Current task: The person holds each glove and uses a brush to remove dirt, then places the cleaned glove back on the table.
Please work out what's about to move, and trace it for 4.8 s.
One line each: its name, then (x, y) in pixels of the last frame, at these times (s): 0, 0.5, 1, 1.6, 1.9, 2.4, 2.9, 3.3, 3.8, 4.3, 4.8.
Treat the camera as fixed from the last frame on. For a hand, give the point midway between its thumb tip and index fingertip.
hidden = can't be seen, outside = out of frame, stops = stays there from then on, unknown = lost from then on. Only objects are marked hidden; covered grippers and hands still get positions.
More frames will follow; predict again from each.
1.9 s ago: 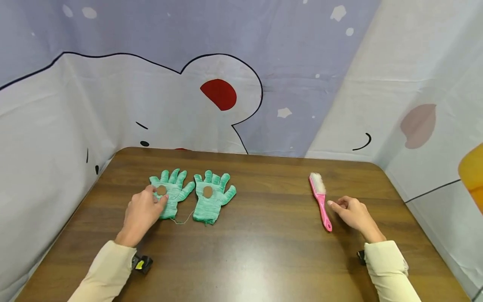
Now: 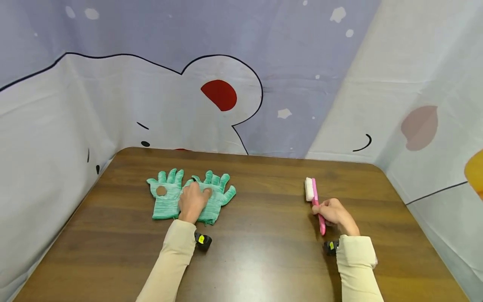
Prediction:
green knit glove: (214, 198) (215, 198) (217, 197) (229, 192) (234, 187) (241, 189) (243, 190) (242, 184) (241, 182) (243, 180) (245, 180)
pink brush with white bristles: (315, 203) (313, 199) (309, 187) (293, 176) (283, 174) (272, 184) (263, 187) (258, 188) (261, 186) (266, 184) (271, 183)
round brown dirt patch: (209, 192) (210, 191) (211, 190) (222, 179) (227, 175) (234, 176) (242, 177) (242, 175) (244, 173) stops
left hand: (206, 193) (209, 192) (210, 192) (222, 181) (228, 176) (236, 177) (235, 180) (242, 175) (242, 175) (239, 179) (242, 174)
right hand: (314, 213) (311, 209) (302, 187) (289, 174) (278, 172) (267, 182) (257, 182) (253, 183) (256, 182) (261, 179) (266, 178)

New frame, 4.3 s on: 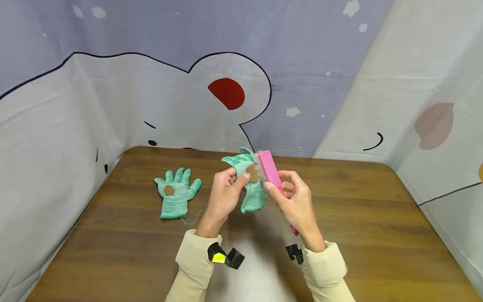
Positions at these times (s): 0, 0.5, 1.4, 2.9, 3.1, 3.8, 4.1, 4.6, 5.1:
right hand: (271, 180) (275, 178) (264, 183) (262, 183) (262, 183) (270, 180) (271, 179) (261, 183) (267, 181)

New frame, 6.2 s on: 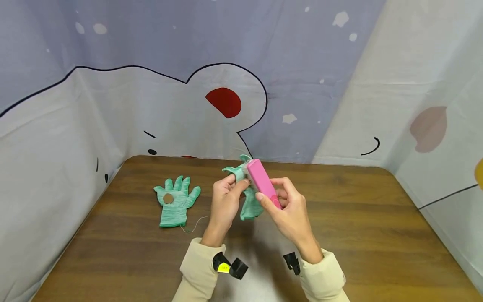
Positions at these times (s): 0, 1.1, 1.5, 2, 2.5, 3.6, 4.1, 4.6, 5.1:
pink brush with white bristles: (267, 191) (270, 190) (266, 192) (278, 189) (274, 189) (277, 188) (263, 194) (271, 192) (271, 193)
round brown dirt patch: hidden hidden hidden (254, 184) (248, 182) stops
left hand: (250, 179) (248, 184) (249, 185) (246, 188) (242, 186) (240, 182) (245, 178) (241, 176) (238, 176)
right hand: (262, 188) (265, 186) (261, 189) (272, 185) (268, 187) (270, 186) (257, 191) (264, 189) (265, 190)

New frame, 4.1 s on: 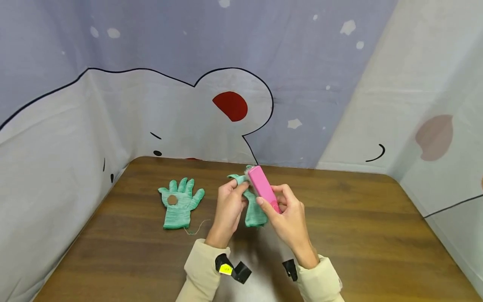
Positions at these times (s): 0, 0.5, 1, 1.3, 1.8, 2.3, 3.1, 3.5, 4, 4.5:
green knit glove: (252, 199) (252, 194) (250, 194) (250, 196) (251, 196) (247, 192) (249, 193) (249, 191) (248, 191) (250, 186)
pink brush with white bristles: (268, 197) (275, 196) (276, 196) (269, 196) (269, 198) (274, 197) (276, 195) (277, 198) (280, 197) (271, 195)
round brown dirt patch: (252, 183) (255, 183) (253, 182) hidden hidden hidden hidden hidden (310, 201) (310, 201)
left hand: (250, 181) (246, 179) (243, 179) (243, 180) (244, 179) (238, 177) (238, 177) (236, 178) (237, 176) (246, 174)
right hand: (262, 194) (268, 193) (269, 194) (264, 194) (264, 194) (269, 193) (269, 192) (271, 194) (274, 191) (265, 191)

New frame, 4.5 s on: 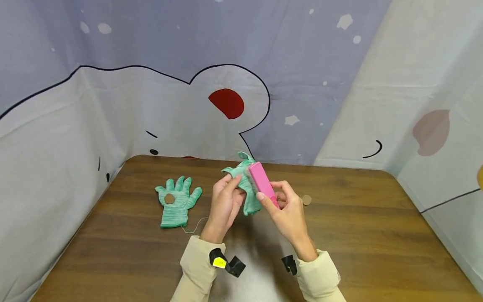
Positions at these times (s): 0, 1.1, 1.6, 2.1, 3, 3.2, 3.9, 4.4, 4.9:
green knit glove: (247, 185) hidden hidden hidden (241, 196) (241, 196) (247, 191) stops
pink brush with white bristles: (268, 194) (263, 195) (260, 197) (255, 199) (272, 192) (273, 191) (267, 195) (265, 195) (269, 194)
right hand: (262, 189) (257, 195) (254, 198) (251, 201) (266, 190) (268, 189) (261, 193) (259, 193) (264, 190)

